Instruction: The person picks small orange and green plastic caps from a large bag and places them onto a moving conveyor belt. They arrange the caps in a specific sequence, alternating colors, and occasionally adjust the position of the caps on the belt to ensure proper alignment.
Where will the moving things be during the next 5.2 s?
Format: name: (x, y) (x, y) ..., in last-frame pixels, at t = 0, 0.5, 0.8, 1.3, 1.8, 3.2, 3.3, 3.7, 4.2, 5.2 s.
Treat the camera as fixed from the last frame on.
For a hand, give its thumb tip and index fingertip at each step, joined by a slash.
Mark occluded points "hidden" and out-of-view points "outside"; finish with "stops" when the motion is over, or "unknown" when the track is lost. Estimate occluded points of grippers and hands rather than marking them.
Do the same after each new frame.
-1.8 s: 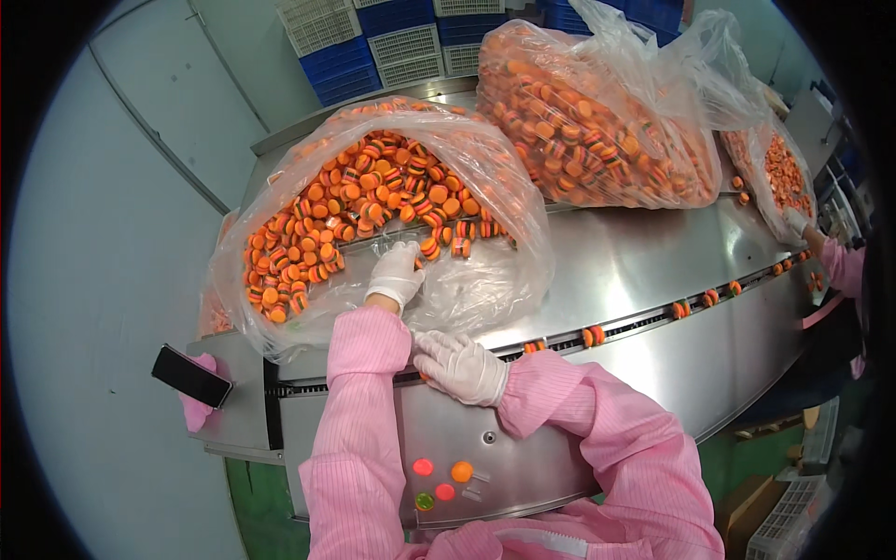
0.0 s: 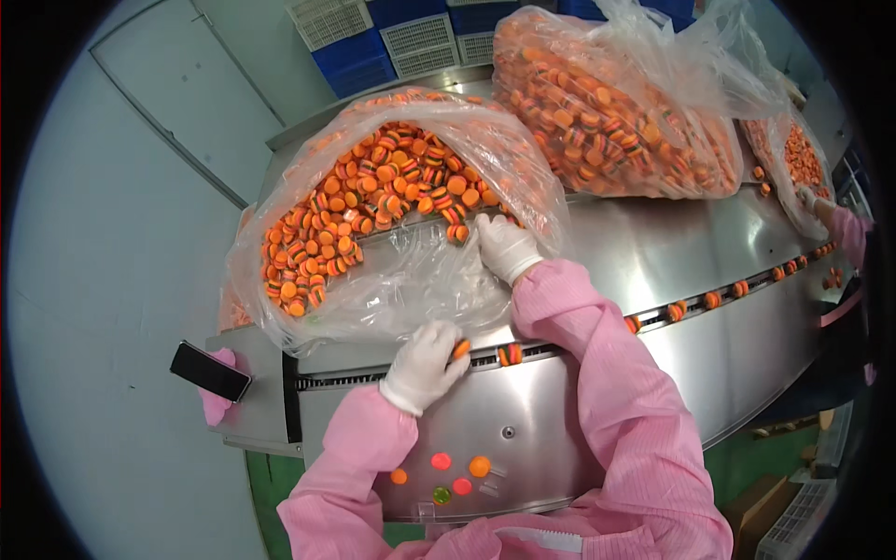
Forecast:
gummy burger candy: (484, 224) (528, 353) (541, 348) (541, 348) (541, 348) hidden hidden hidden hidden hidden
gummy burger candy: hidden hidden hidden hidden hidden hidden hidden (516, 222) (541, 295) (575, 346)
gummy burger candy: hidden hidden hidden hidden hidden hidden hidden hidden (453, 227) (500, 338)
left hand: (460, 344)/(454, 326) (461, 329)/(459, 321) (456, 248)/(461, 240) (454, 257)/(453, 236) (476, 362)/(485, 354) (450, 364)/(459, 351) (455, 287)/(459, 276) (453, 243)/(455, 219) (453, 242)/(456, 232) (491, 345)/(503, 315)
right hand: (487, 238)/(488, 225) (541, 363)/(528, 346) (523, 286)/(515, 259) (503, 251)/(498, 237) (512, 364)/(508, 351) (500, 290)/(501, 273) (505, 247)/(502, 236) (507, 238)/(507, 236) (506, 318)/(495, 307) (574, 336)/(587, 333)

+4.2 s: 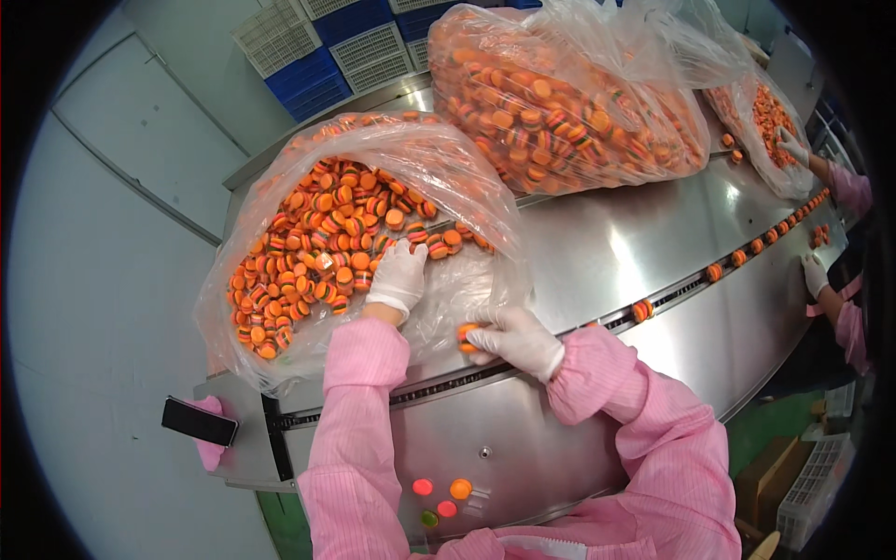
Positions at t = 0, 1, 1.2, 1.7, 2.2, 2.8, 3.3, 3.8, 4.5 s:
gummy burger candy: (470, 337) (534, 369) (699, 334) (699, 334) (699, 334) (699, 334) (699, 334) (699, 334) hidden
gummy burger candy: (412, 248) (460, 364) (475, 388) (471, 405) (462, 435) (401, 410) (409, 394) stops
gummy burger candy: hidden hidden hidden (442, 261) (442, 261) (435, 238) (419, 300) (409, 394) (409, 394)
gummy burger candy: hidden hidden hidden (378, 293) (378, 293) (378, 293) (377, 285) (390, 353) hidden
left hand: (415, 262)/(417, 251) (452, 371)/(465, 337) (477, 397)/(482, 359) (470, 423)/(466, 385) (460, 444)/(473, 410) (396, 405)/(400, 392) (379, 286)/(370, 278) (397, 357)/(391, 348) (388, 274)/(383, 262)
right hand: (469, 339)/(458, 328) (545, 346)/(558, 342) (492, 400)/(483, 376) (482, 411)/(486, 399) (458, 442)/(456, 413) (432, 257)/(435, 245) (424, 304)/(424, 296) (429, 376)/(427, 365) (399, 402)/(394, 391)

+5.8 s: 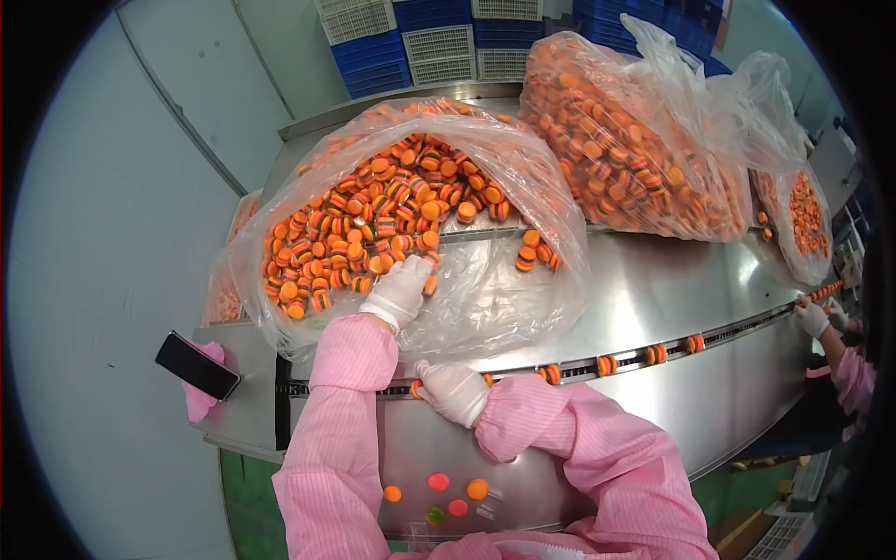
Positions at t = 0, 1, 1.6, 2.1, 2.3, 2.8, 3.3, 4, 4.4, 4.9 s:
gummy burger candy: hidden (427, 367) (473, 384) hidden hidden hidden hidden hidden hidden hidden
gummy burger candy: hidden (416, 271) (414, 390) (472, 383) hidden hidden hidden hidden hidden hidden
gummy burger candy: hidden hidden (438, 271) (446, 271) (421, 367) (489, 382) hidden hidden hidden hidden
gummy burger candy: hidden hidden hidden (388, 281) (384, 288) (422, 388) (479, 382) hidden hidden hidden
gummy burger candy: hidden hidden hidden hidden (458, 253) (450, 251) (460, 319) (505, 381) hidden hidden
gummy burger candy: hidden hidden hidden hidden hidden hidden hidden (462, 268) (447, 370) (479, 383)
gummy burger candy: hidden hidden hidden hidden hidden hidden hidden (399, 269) (400, 257) (435, 384)
left hand: (416, 291)/(424, 273) (419, 282)/(414, 268) (414, 394)/(414, 380) (394, 287)/(382, 273) (389, 296)/(381, 275) (415, 401)/(418, 389) (439, 267)/(445, 256) (457, 381)/(462, 373) (422, 263)/(423, 255) (438, 400)/(445, 394)
right hand: (422, 385)/(425, 375) (421, 379)/(422, 368) (469, 303)/(468, 288) (444, 278)/(439, 266) (431, 366)/(414, 362) (468, 263)/(459, 255) (466, 320)/(459, 306) (459, 270)/(457, 262) (456, 368)/(444, 359) (480, 256)/(481, 240)

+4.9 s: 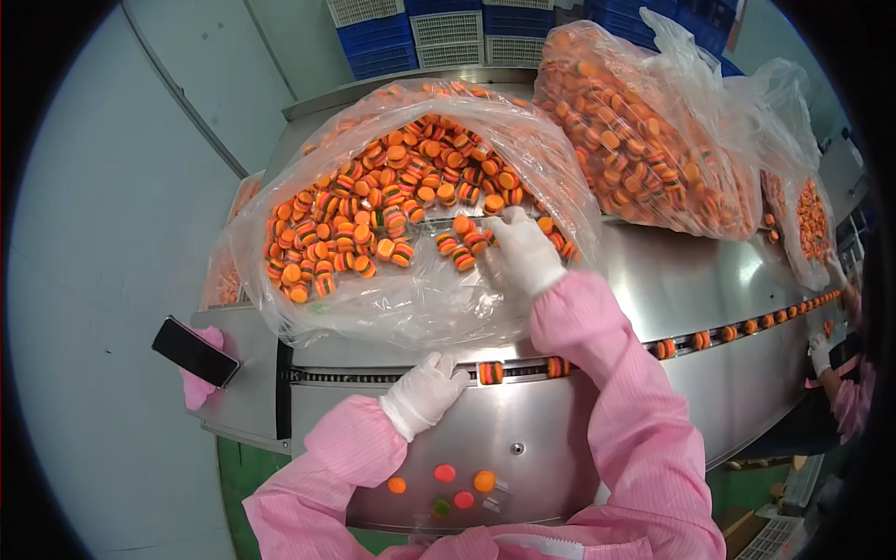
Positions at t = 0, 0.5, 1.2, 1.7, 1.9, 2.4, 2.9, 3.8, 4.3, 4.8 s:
gummy burger candy: (445, 372) (480, 372) hidden hidden hidden hidden hidden hidden hidden hidden
gummy burger candy: (491, 234) (463, 320) (511, 370) hidden hidden hidden hidden hidden hidden hidden
gummy burger candy: (463, 259) (460, 252) (452, 373) (501, 371) (521, 370) hidden hidden hidden hidden hidden
gummy burger candy: hidden hidden (473, 229) (454, 374) (450, 376) hidden hidden hidden hidden hidden
gummy burger candy: hidden hidden (411, 253) (447, 300) (415, 380) (462, 377) (511, 372) hidden hidden hidden
gummy burger candy: hidden hidden (467, 240) (467, 240) (450, 283) (419, 365) (441, 378) (441, 378) hidden hidden
gummy burger candy: hidden hidden hidden (407, 255) (407, 255) (406, 255) (393, 374) (483, 372) hidden hidden
gummy burger candy: hidden hidden hidden hidden hidden hidden (461, 193) (416, 378) (416, 378) hidden
gummy burger candy: hidden hidden hidden hidden hidden hidden (382, 251) (382, 367) (408, 378) (408, 378)
gummy burger candy: hidden hidden hidden hidden hidden hidden hidden hidden (447, 309) (410, 377)
gummy burger candy: hidden hidden hidden hidden hidden hidden hidden (397, 260) (398, 256) (390, 369)
left hand: (447, 389)/(455, 382) (451, 265)/(461, 257) (441, 355)/(443, 351) (455, 308)/(441, 293) (429, 387)/(404, 373) (410, 261)/(404, 251) (396, 390)/(402, 381) (379, 368)/(387, 358) (402, 266)/(397, 248) (388, 385)/(387, 372)
right hand: (495, 243)/(496, 226) (481, 336)/(472, 319) (486, 237)/(483, 227) (467, 370)/(460, 364) (451, 259)/(442, 247) (424, 365)/(410, 352) (472, 223)/(462, 210) (507, 248)/(510, 245) (443, 323)/(441, 308) (456, 320)/(459, 316)

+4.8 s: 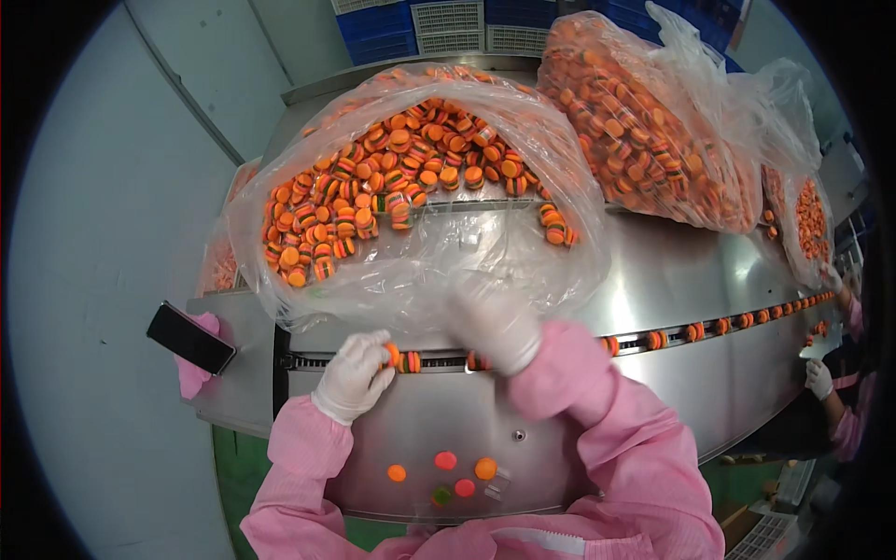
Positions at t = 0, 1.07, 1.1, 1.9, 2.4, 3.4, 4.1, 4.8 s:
gummy burger candy: hidden hidden hidden hidden hidden (453, 495) (462, 500) (488, 488)
left hand: (387, 371)/(386, 357) (418, 488)/(413, 465) (422, 488)/(418, 464) (402, 472)/(402, 455) (444, 490)/(450, 473) (452, 505)/(451, 477) (455, 500)/(466, 488) (481, 496)/(492, 474)
right hand: (457, 304)/(460, 300) (456, 375)/(449, 359) (449, 381)/(445, 365) (449, 453)/(444, 447) (461, 447)/(451, 438) (506, 489)/(488, 470) (497, 505)/(486, 483) (483, 490)/(471, 469)

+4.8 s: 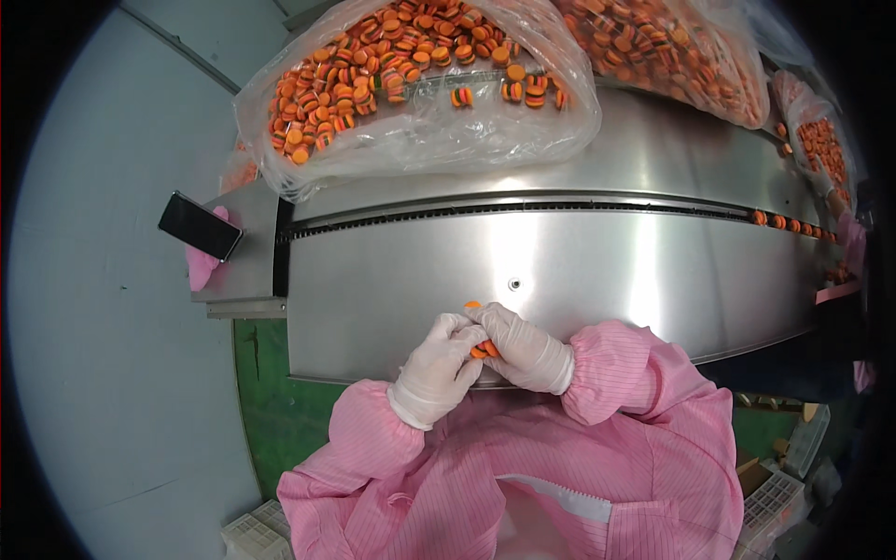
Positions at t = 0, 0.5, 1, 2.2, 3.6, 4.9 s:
gummy burger candy: (483, 349) (528, 271) (553, 223) (660, 203) hidden hidden
gummy burger candy: (462, 97) (462, 97) (467, 106) (498, 213) hidden hidden
gummy burger candy: hidden (510, 88) (510, 88) (526, 116) hidden hidden
gummy burger candy: hidden hidden hidden hidden (542, 86) (541, 111)
left hand: (474, 357)/(485, 328) (504, 274)/(521, 259) (463, 113)/(468, 100) (520, 124)/(527, 110) (514, 126)/(524, 117) (509, 182)/(516, 171)
right hand: (479, 354)/(462, 321) (513, 282)/(499, 229) (552, 234)/(545, 205) (501, 209)/(501, 203) (533, 222)/(528, 204) (541, 127)/(542, 110)

